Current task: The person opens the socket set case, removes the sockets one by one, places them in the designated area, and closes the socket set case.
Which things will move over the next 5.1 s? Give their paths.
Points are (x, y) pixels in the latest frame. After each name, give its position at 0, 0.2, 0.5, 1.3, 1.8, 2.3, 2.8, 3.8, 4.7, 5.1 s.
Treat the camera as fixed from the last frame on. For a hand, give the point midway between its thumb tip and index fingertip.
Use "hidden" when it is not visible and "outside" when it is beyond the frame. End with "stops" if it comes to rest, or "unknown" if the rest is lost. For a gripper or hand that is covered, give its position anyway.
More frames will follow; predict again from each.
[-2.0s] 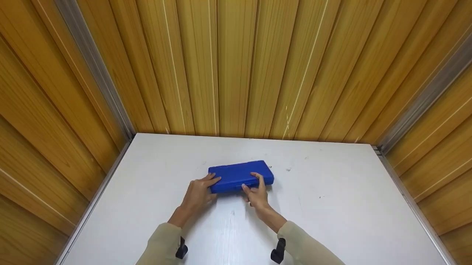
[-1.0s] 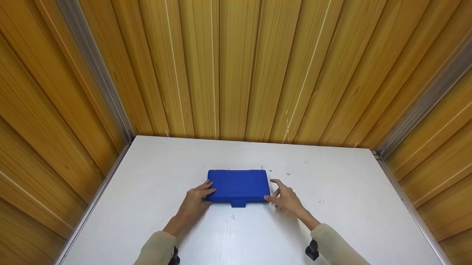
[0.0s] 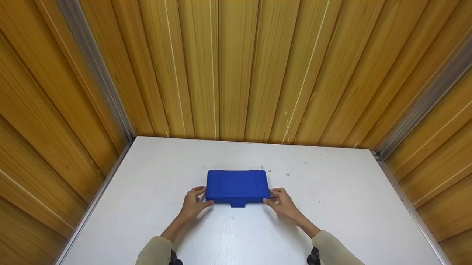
blue plastic socket set case: (237, 186) (237, 186) (237, 186) (236, 194) (236, 194) (236, 193) (236, 194) (237, 197) stops
left hand: (213, 196) (213, 196) (211, 193) (210, 181) (210, 184) (212, 189) (215, 193) (216, 201) (213, 207) (212, 208)
right hand: (270, 198) (269, 195) (270, 192) (274, 179) (275, 174) (274, 174) (262, 186) (269, 197) (269, 196) (261, 184)

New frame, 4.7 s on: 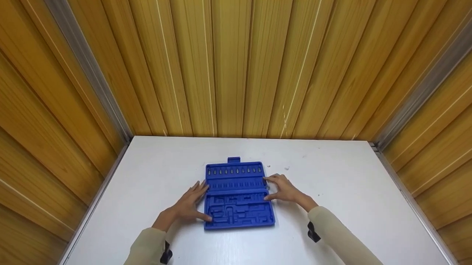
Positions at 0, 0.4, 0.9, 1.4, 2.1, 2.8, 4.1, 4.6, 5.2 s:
small metal bit socket: (209, 172) (209, 172) (209, 172) (209, 172) (210, 171) (211, 170) (252, 168) (272, 172) (280, 178)
right hand: (268, 191) (260, 180) (235, 174) (216, 172) (214, 173) (214, 175) (255, 170) (273, 175) (282, 180)

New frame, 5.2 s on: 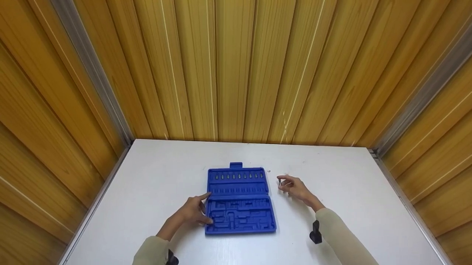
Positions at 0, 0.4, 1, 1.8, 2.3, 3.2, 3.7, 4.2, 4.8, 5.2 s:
right hand: (282, 185) (281, 187) (280, 186) (282, 184) (253, 180) (222, 178) stops

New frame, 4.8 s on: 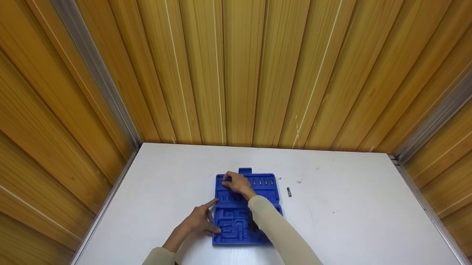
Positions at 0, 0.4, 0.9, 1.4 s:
small metal bit socket: (225, 180) (226, 180) (227, 180) (243, 176)
right hand: (228, 185) (229, 184) (230, 181) (247, 177)

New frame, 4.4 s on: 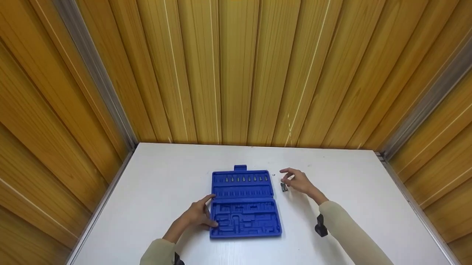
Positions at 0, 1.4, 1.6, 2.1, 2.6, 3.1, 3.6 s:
right hand: (285, 179) (232, 178) (232, 177) (232, 179) (231, 180) (229, 184) (228, 183)

